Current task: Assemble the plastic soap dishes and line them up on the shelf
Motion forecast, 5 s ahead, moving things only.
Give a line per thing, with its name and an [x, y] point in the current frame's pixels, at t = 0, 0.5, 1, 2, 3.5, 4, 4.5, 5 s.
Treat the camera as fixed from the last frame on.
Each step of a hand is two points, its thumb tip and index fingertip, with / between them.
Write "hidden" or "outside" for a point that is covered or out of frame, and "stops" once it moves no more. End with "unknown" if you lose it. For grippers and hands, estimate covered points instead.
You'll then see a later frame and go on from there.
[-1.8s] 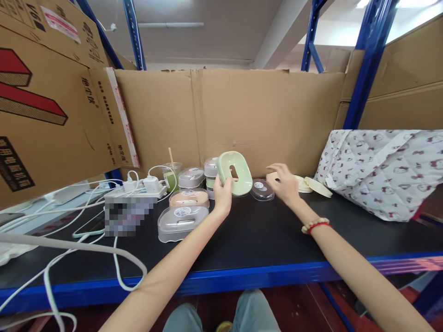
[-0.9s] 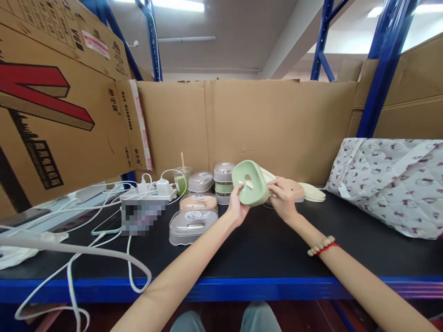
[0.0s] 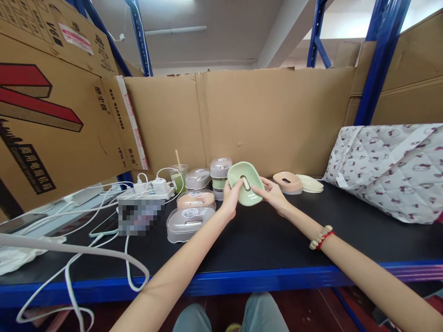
green soap dish base: [246, 184] [253, 195] [254, 203] [251, 189] [251, 197] [255, 207] stops
cream drain insert: [246, 183] [253, 194] [253, 200] hidden hidden hidden hidden hidden
clear lid with sticker: hidden hidden hidden [254, 184] [252, 197] [254, 205] [254, 201] [253, 201]
left hand: [242, 180]/[239, 177] [250, 181]/[247, 181] [249, 187]/[248, 190] [239, 174]/[243, 176] [252, 180]/[245, 181] [251, 181]/[250, 182] [233, 184]/[241, 190] [235, 186]/[241, 190]
right hand: [248, 189]/[248, 177] [252, 182]/[250, 183] [258, 179]/[252, 184] [252, 193]/[249, 177] [251, 188]/[247, 184] [251, 183]/[248, 180] [244, 208]/[244, 184] [244, 206]/[242, 189]

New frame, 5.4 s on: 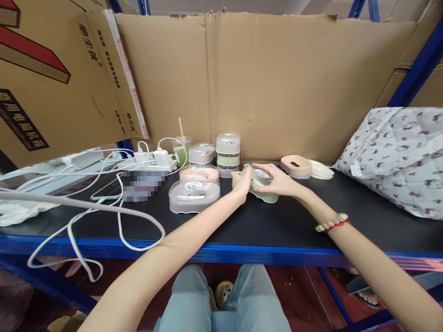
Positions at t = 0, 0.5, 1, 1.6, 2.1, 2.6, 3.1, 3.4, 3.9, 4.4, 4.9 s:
green soap dish base: [262, 185] [261, 189] [257, 194] [239, 191] stops
pink soap dish base: [296, 165] [296, 165] [296, 165] [296, 165] [295, 164] [295, 161] [271, 167] [273, 174] [277, 172] [252, 152] [257, 153]
clear lid with sticker: [262, 178] [261, 182] [258, 188] [239, 184] stops
left hand: [250, 166]/[245, 172] [242, 172]/[249, 173] [259, 164]/[264, 163] [259, 186]/[262, 176] [263, 184]/[261, 191] [259, 158]/[261, 156] [260, 157]/[263, 161] [257, 159]/[262, 159] [260, 161]/[264, 159] [252, 156]/[252, 151] [245, 148]/[255, 151]
right hand: [253, 191]/[249, 165] [257, 195]/[248, 177] [253, 185]/[246, 182] [275, 169]/[269, 166] [301, 171]/[293, 169] [292, 166]/[287, 169] [273, 162]/[267, 165] [263, 185]/[263, 168] [270, 183]/[271, 179] [261, 174]/[258, 156] [318, 179]/[314, 174]

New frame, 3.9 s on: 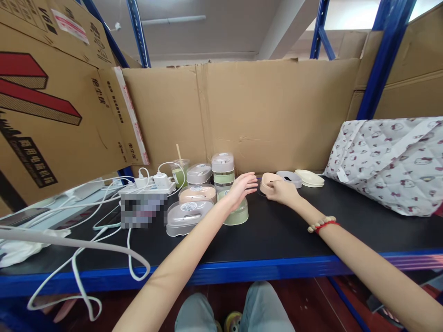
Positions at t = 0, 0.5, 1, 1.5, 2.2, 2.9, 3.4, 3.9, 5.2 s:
pink soap dish base: [271, 184] [244, 169] [249, 170] [247, 164] [254, 169] [259, 180] [253, 176] [256, 176] [258, 178]
cream drain insert: [309, 177] [309, 177] [306, 177] [289, 148] [254, 169] [259, 181] [253, 175] stops
clear lid with sticker: [271, 188] [271, 188] [271, 188] [271, 188] [271, 188] [271, 188] [271, 188] [274, 192] [270, 170]
left hand: [252, 176]/[256, 174] [244, 173]/[244, 168] [237, 166]/[247, 168] [234, 164]/[248, 166] [251, 166]/[245, 169] [258, 171]/[254, 171] [245, 160]/[240, 175] [237, 162]/[246, 166] [235, 162]/[255, 164]
right hand: [265, 196]/[266, 191] [255, 188]/[250, 172] [310, 187]/[306, 183] [286, 165]/[282, 164] [256, 175]/[254, 165] [261, 170]/[258, 168] [263, 173]/[264, 170] [259, 197]/[266, 183] [261, 188]/[258, 167]

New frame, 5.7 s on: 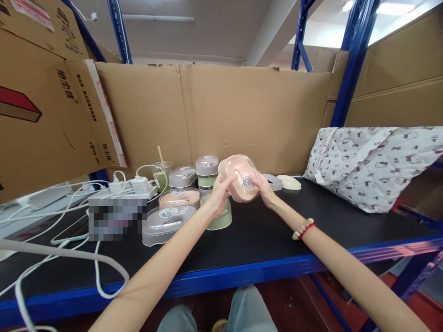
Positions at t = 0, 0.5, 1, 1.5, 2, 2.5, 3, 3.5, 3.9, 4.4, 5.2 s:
pink soap dish base: [238, 179] [237, 182] [246, 191] [246, 193] [246, 194] [244, 196] [240, 189] [243, 187] [241, 181] [252, 194] [250, 205]
cream drain insert: [239, 177] [238, 182] [245, 192] [244, 193] hidden hidden hidden [241, 185] [238, 179] [251, 192] hidden
clear lid with sticker: [242, 178] [239, 182] [248, 194] [247, 195] [247, 193] [245, 190] [243, 183] [245, 183] [242, 179] [252, 190] [251, 200]
left hand: [237, 174]/[235, 167] [238, 170]/[229, 168] [249, 180]/[240, 176] [245, 177]/[243, 171] [248, 184]/[241, 175] [229, 177]/[236, 181] [225, 174]/[233, 176] [232, 170]/[237, 173] [231, 170]/[228, 171] [222, 173]/[224, 168] [244, 187]/[250, 186]
right hand: [248, 175]/[241, 169] [241, 183]/[242, 170] [249, 175]/[242, 174] [248, 175]/[240, 173] [246, 171]/[245, 172] [234, 194]/[236, 173] [238, 188]/[240, 164] [238, 196]/[238, 164] [245, 172]/[240, 170] [253, 178]/[251, 186] [266, 192]/[265, 185]

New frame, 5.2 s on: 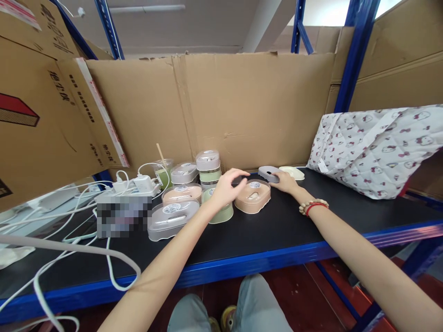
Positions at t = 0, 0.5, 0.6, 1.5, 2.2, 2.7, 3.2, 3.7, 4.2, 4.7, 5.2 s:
pink soap dish base: [253, 197] [255, 194] [254, 194] [243, 195] stops
gray soap dish base: [269, 173] [267, 172] [268, 172] [228, 166] [231, 167] [227, 166] [233, 171] [219, 163] [218, 162] [216, 162] [221, 165]
cream drain insert: [292, 172] [292, 172] [292, 172] [291, 174] [280, 167] [227, 165] [234, 171] [220, 163] [220, 164] [218, 162] [221, 164]
clear lid with sticker: [232, 178] [232, 178] [232, 178] hidden hidden hidden hidden hidden hidden hidden [222, 157]
left hand: [246, 180]/[252, 178] [246, 200]/[256, 195] [251, 201]/[254, 196] [216, 160]/[220, 161] [216, 160]/[230, 164] [212, 158]/[219, 158] [226, 158]/[226, 162] [210, 153]/[210, 161] [206, 161]/[207, 163] [204, 159]/[205, 159] [213, 152]/[209, 157]
right hand: [268, 184]/[267, 177] [267, 181]/[265, 178] [268, 180]/[266, 177] [275, 171]/[276, 164] [270, 175]/[278, 166] [226, 200]/[241, 155] [242, 169]/[240, 161] [260, 164]/[257, 163] unknown

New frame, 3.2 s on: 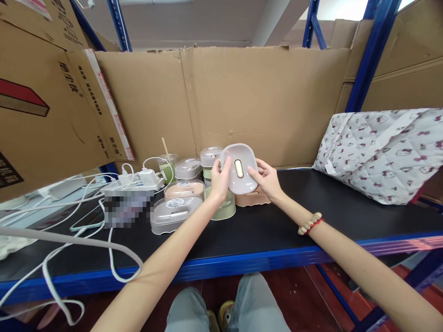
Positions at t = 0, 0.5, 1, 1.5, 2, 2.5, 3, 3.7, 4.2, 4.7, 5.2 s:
pink soap dish base: [252, 196] [252, 196] [252, 196] [252, 196] [252, 196] [252, 196] [252, 196] [260, 192] [252, 180] [242, 175] [242, 174]
gray soap dish base: [239, 169] [225, 160] [225, 160] [222, 159] [227, 161] [222, 161] [238, 171] [280, 172] [283, 180] [291, 184] [259, 191]
cream drain insert: [239, 169] [226, 160] [226, 161] [224, 159] [228, 161] hidden hidden hidden hidden hidden hidden
clear lid with sticker: [253, 192] [253, 192] [253, 192] [253, 192] [253, 192] [253, 192] [253, 192] [262, 186] [253, 176] [243, 171] [242, 170]
clear lid with sticker: hidden hidden hidden hidden [225, 153] [224, 159] [240, 171] [280, 167] [283, 175] [290, 179] [259, 185]
left hand: [231, 155]/[231, 159] [215, 150]/[215, 157] [210, 157]/[212, 160] [209, 155]/[210, 155] [218, 149]/[213, 153] [222, 150]/[214, 151] [243, 161]/[234, 161] [257, 203]/[263, 191] [259, 189]/[258, 179] [257, 178]/[251, 172] [247, 167]/[242, 166]
right hand: [247, 167]/[245, 159] [265, 162]/[262, 161] unknown

